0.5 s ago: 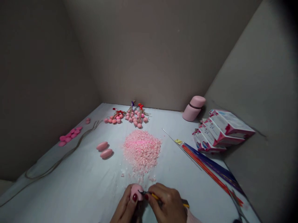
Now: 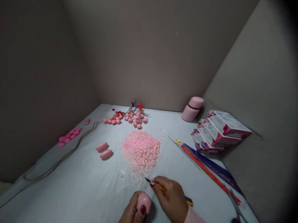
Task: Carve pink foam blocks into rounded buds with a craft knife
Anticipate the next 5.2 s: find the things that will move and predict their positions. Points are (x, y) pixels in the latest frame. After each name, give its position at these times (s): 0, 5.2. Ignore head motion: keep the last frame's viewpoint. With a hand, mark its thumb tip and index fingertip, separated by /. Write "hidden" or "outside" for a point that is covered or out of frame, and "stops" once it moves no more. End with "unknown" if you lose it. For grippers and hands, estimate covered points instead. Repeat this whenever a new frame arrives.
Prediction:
yellow-handled craft knife: (165, 190) (161, 195)

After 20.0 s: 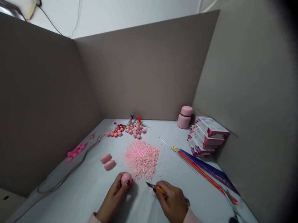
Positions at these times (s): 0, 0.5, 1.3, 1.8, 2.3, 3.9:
pink rounded foam piece: (126, 180) (139, 169) (141, 171) (136, 175) (128, 172) hidden
yellow-handled craft knife: (164, 193) (169, 187) (168, 184) (168, 185) (143, 183) (152, 181)
left hand: (131, 184)/(132, 189) (141, 168)/(142, 172) (142, 170)/(141, 167) (135, 173)/(139, 167) (129, 174)/(133, 169) unknown
right hand: (156, 187)/(157, 194) (160, 182)/(160, 187) (160, 176)/(160, 182) (160, 174)/(161, 182) (135, 177)/(136, 184) (143, 173)/(144, 182)

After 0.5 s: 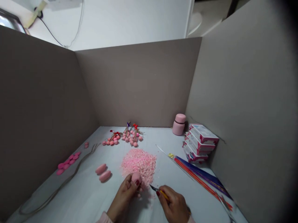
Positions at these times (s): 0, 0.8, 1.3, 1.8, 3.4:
pink rounded foam piece: (136, 179) (139, 181) (133, 186) (124, 183) hidden
yellow-handled craft knife: (166, 197) (165, 194) (166, 194) (140, 195) (149, 191)
left hand: (139, 178)/(139, 182) (139, 180)/(139, 177) (133, 184)/(136, 178) (126, 185)/(129, 180) unknown
right hand: (158, 192)/(157, 198) (157, 186)/(158, 192) (158, 184)/(159, 192) (132, 188)/(133, 197) (140, 184)/(141, 194)

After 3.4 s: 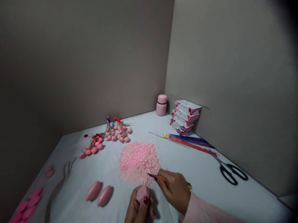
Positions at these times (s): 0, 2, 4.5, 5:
yellow-handled craft knife: (167, 180) (162, 194) (161, 197) (163, 194)
right hand: (155, 178)/(158, 187) (151, 195)/(157, 203) (150, 197)/(158, 207) (151, 192)/(156, 202)

